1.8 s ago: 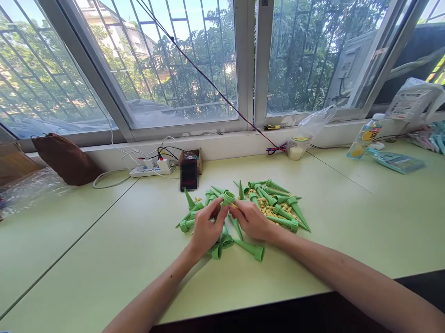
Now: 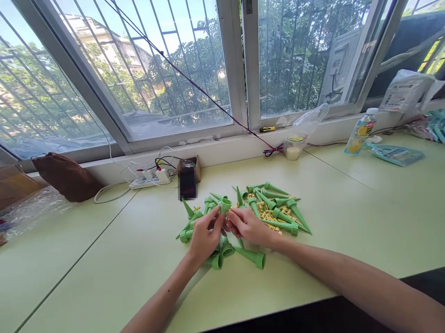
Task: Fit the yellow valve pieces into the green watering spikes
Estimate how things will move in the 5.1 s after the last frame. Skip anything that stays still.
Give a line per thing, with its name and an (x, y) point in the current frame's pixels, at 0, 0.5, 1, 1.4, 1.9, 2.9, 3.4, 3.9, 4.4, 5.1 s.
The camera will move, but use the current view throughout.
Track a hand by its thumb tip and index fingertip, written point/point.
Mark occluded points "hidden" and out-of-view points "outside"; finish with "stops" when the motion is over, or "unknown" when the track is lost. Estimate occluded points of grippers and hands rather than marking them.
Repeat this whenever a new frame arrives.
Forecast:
right hand: (225, 213)/(233, 228) (228, 215)/(231, 226) (232, 215)/(237, 223) (228, 214)/(237, 230) (227, 212)/(238, 229) (230, 209)/(237, 221) stops

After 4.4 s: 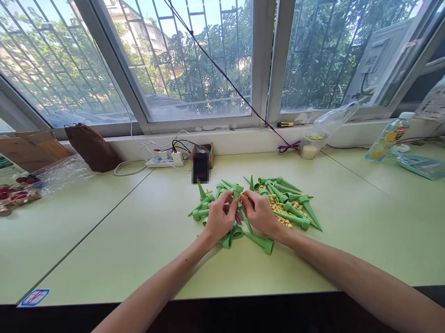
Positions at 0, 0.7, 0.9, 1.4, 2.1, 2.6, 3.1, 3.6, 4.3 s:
left hand: (242, 200)/(238, 201) (240, 197)/(240, 194) (239, 197)/(242, 192) (239, 199)/(244, 194) (240, 200)/(239, 186) (243, 204)/(234, 191) (243, 207)/(238, 193) (239, 203)/(236, 196) (239, 204)/(237, 204)
right hand: (242, 198)/(246, 208) (240, 195)/(245, 207) (239, 195)/(245, 208) (239, 194)/(243, 207) (241, 194)/(245, 207) (258, 179)/(251, 197) (261, 178)/(252, 196) (259, 179)/(252, 197) (254, 182)/(250, 200)

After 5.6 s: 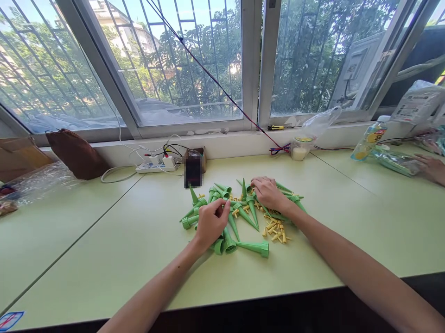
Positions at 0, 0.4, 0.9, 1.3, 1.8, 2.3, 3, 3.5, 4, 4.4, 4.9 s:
right hand: (256, 186)/(251, 189) (250, 190)/(249, 194) (250, 188)/(249, 191) (247, 190)/(249, 195) (249, 190)/(250, 195) (249, 190)/(250, 196) (249, 191)/(250, 195) (250, 191)/(250, 195) (250, 190)/(251, 197) (250, 191)/(252, 197) (247, 188)/(247, 191)

